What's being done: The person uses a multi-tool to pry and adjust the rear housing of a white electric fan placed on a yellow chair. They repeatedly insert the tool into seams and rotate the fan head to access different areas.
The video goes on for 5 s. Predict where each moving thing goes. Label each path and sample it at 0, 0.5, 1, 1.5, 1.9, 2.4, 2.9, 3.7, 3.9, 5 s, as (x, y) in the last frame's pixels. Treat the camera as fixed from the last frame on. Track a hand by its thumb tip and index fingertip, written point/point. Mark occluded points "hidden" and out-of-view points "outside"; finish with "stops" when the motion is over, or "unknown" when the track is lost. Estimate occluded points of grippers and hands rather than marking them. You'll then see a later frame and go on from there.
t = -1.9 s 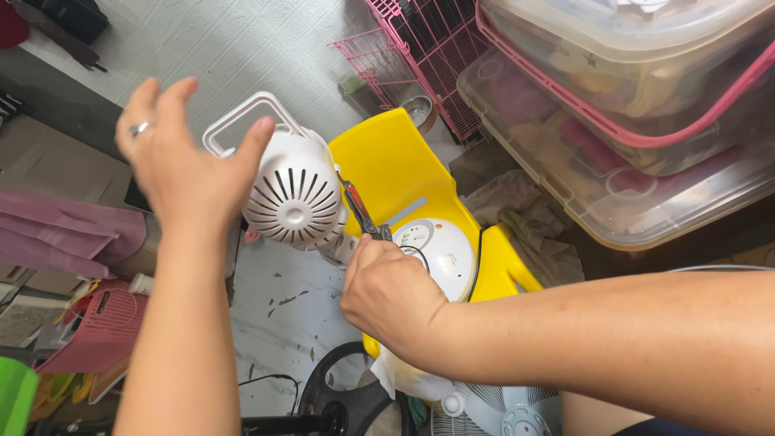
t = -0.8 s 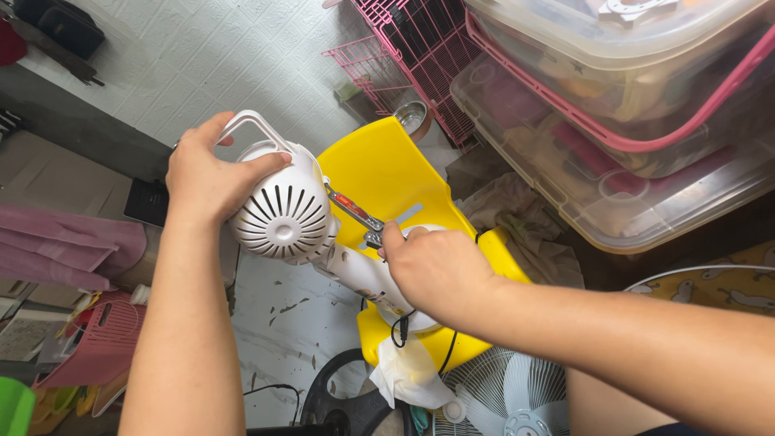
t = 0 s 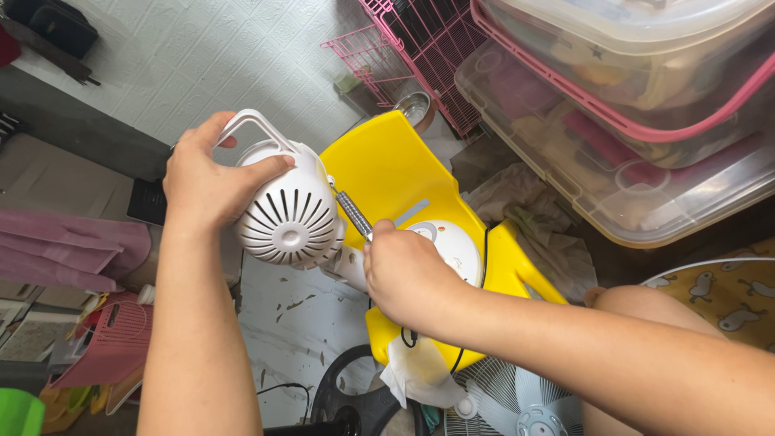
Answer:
red and silver multi-tool: (368, 235) (368, 244) (377, 243) (379, 223) (376, 232) (369, 223) (373, 222) (397, 216) (390, 224) (376, 262)
left hand: (286, 165)/(234, 119) (284, 165)/(234, 119) (228, 148)/(161, 134) (306, 204)/(262, 167) (336, 237)/(294, 167) (324, 258)/(311, 177) (321, 259)/(307, 182) (262, 152)/(140, 126) (278, 168)/(187, 145) (281, 175)/(196, 147)
right hand: (374, 256)/(385, 250) (366, 221)/(355, 236) (381, 219)/(361, 244) (402, 265)/(401, 238) (364, 255)/(388, 249) (396, 265)/(377, 220) (370, 250)/(382, 244) (392, 231)/(392, 215) (387, 239)/(388, 223) (363, 226)/(354, 244)

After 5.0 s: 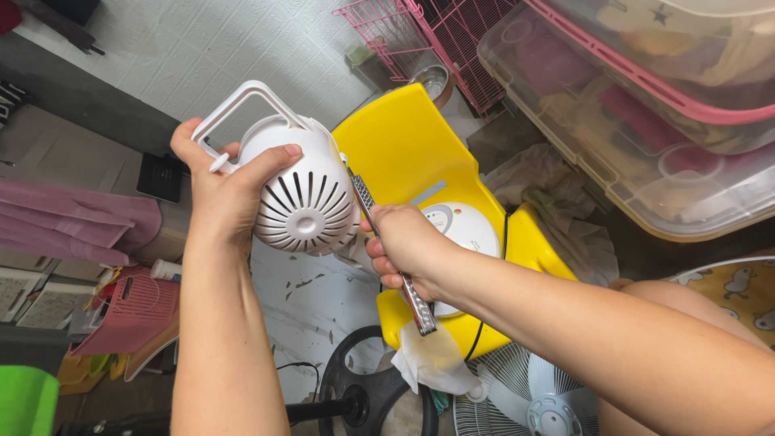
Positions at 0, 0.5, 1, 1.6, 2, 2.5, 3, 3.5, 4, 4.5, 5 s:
white electric fan: (349, 245) (343, 237) (392, 214) (393, 207) (394, 207) (394, 201) (386, 208) (379, 215) (375, 201) (391, 208) (389, 208)
red and silver multi-tool: (389, 248) (408, 221) (473, 213) (465, 231) (462, 267) (453, 251) (459, 204) (477, 169) (496, 148) (438, 157) (403, 156)
left hand: (290, 154)/(196, 121) (287, 137)/(198, 109) (415, 229)/(352, 216) (418, 222)/(385, 218) (415, 221)/(387, 220) (411, 217)/(384, 216) (420, 208)/(368, 221) (399, 215)/(367, 211) (386, 215)/(378, 188) (387, 199)/(371, 153) (402, 181)/(377, 160)
right hand: (376, 209)/(366, 229) (391, 194)/(385, 206) (448, 190)/(444, 198) (446, 224)/(447, 226) (431, 237)/(431, 239) (427, 228)/(428, 225) (438, 188)/(438, 188) (458, 165)/(457, 161) (467, 147)/(469, 128) (409, 176)/(406, 122) (361, 196)/(375, 145)

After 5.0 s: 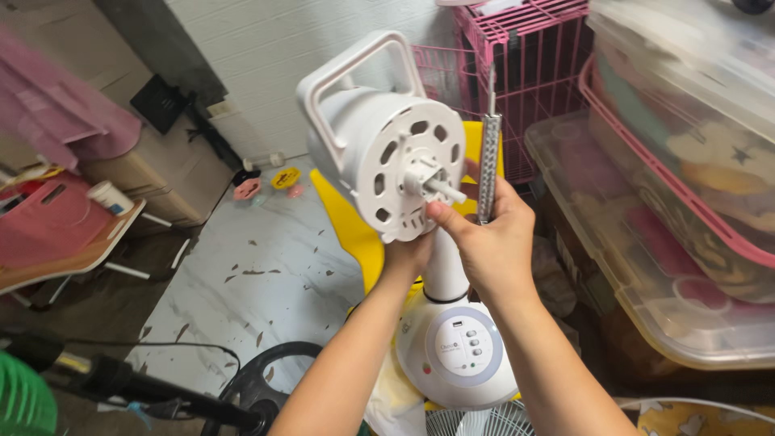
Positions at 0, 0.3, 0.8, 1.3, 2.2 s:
white electric fan: (426, 233) (423, 223) (431, 213) (421, 232) (418, 223)
red and silver multi-tool: (487, 188) (484, 206) (490, 235) (511, 249) (473, 223)
left hand: (442, 213)/(423, 181) (452, 200)/(449, 176) (455, 196)/(442, 173) (397, 209)/(372, 190) (372, 206)/(386, 207)
right hand: (425, 206)/(457, 164) (429, 218)/(457, 183) (465, 232)/(476, 199) (490, 249)/(498, 203) (444, 225)/(456, 182)

